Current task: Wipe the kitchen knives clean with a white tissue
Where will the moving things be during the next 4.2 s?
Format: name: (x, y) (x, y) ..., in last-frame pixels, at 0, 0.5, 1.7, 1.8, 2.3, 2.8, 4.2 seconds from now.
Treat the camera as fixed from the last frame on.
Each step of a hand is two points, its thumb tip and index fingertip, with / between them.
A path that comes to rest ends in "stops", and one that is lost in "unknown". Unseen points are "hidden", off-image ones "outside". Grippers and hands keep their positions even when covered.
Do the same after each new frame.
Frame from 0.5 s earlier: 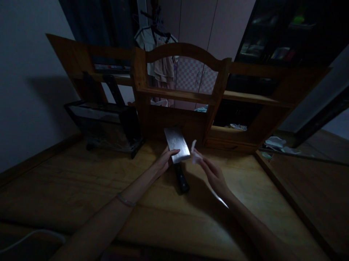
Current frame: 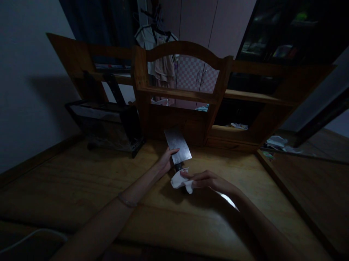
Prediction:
steel cleaver with black handle: (179, 152) (179, 152) (179, 152) (179, 151) (180, 152) (180, 153) (170, 159)
white tissue: (182, 181) (197, 175) (199, 159) (199, 157) (180, 179) (201, 199) (203, 158)
left hand: (180, 150)/(178, 144) (180, 150)/(178, 144) (180, 150)/(178, 145) (180, 150)/(178, 145) (180, 149)/(180, 146) (182, 149)/(181, 145) (176, 147)/(177, 153)
right hand: (195, 186)/(187, 184) (205, 172)/(201, 176) unknown

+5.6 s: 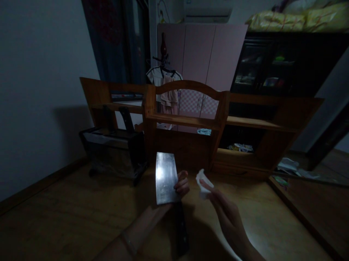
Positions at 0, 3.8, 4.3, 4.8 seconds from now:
white tissue: (204, 184) (177, 240) (195, 190) (183, 256)
right hand: (210, 198)/(203, 188) (195, 255)/outside (205, 204)/(196, 197) (204, 259)/outside

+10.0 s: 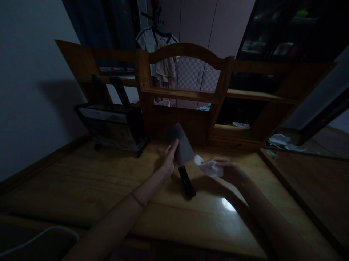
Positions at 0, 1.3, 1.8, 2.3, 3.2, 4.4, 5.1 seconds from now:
steel cleaver with black handle: (183, 152) hidden (164, 159) stops
white tissue: (208, 167) (204, 213) (175, 177) (192, 212) (182, 194) (182, 197) (191, 168)
right hand: (215, 164)/(209, 163) (214, 198)/(206, 202) (187, 188)/(177, 188) (206, 214)/(197, 223) (197, 200)/(186, 205) (197, 200)/(187, 204) (197, 174)/(188, 171)

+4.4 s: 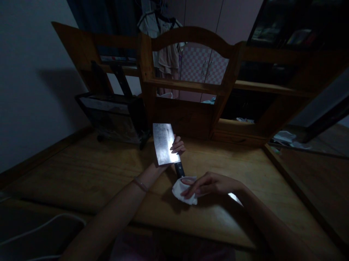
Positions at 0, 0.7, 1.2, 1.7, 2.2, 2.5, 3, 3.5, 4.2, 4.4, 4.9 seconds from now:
white tissue: (184, 190) (194, 162) (184, 186) (194, 199) (180, 181) (186, 198) (187, 165) (187, 193) (184, 165) (180, 177) (196, 209)
right hand: (199, 194)/(189, 196) (200, 168)/(191, 165) (198, 191)/(187, 192) (206, 194)/(197, 200) (193, 186)/(182, 187) (200, 201)/(190, 207) (198, 172)/(189, 170) (201, 195)/(191, 200) (196, 171)/(186, 169) (191, 183)/(181, 182) (207, 204)/(197, 210)

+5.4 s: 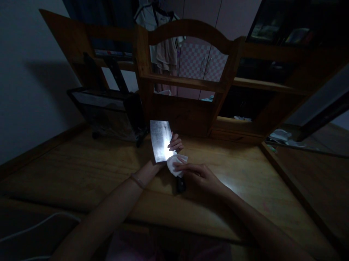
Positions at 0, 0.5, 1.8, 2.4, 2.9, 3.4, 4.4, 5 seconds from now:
steel cleaver with black handle: (165, 149) (164, 150) (165, 150) (206, 135) (181, 144) (179, 145) hidden (179, 145)
white tissue: (177, 165) (178, 167) (171, 176) (218, 162) (193, 168) (188, 171) (179, 175) (190, 204)
left hand: (174, 134)/(169, 143) (173, 134)/(169, 143) (175, 131)/(174, 140) (171, 126)/(187, 132) unknown
right hand: (187, 173)/(177, 169) (190, 182)/(173, 169) (173, 177)/(174, 165) (215, 164)/(216, 154) (193, 172)/(191, 157) (191, 172)/(187, 159) (197, 189)/(180, 163) (208, 219)/(190, 190)

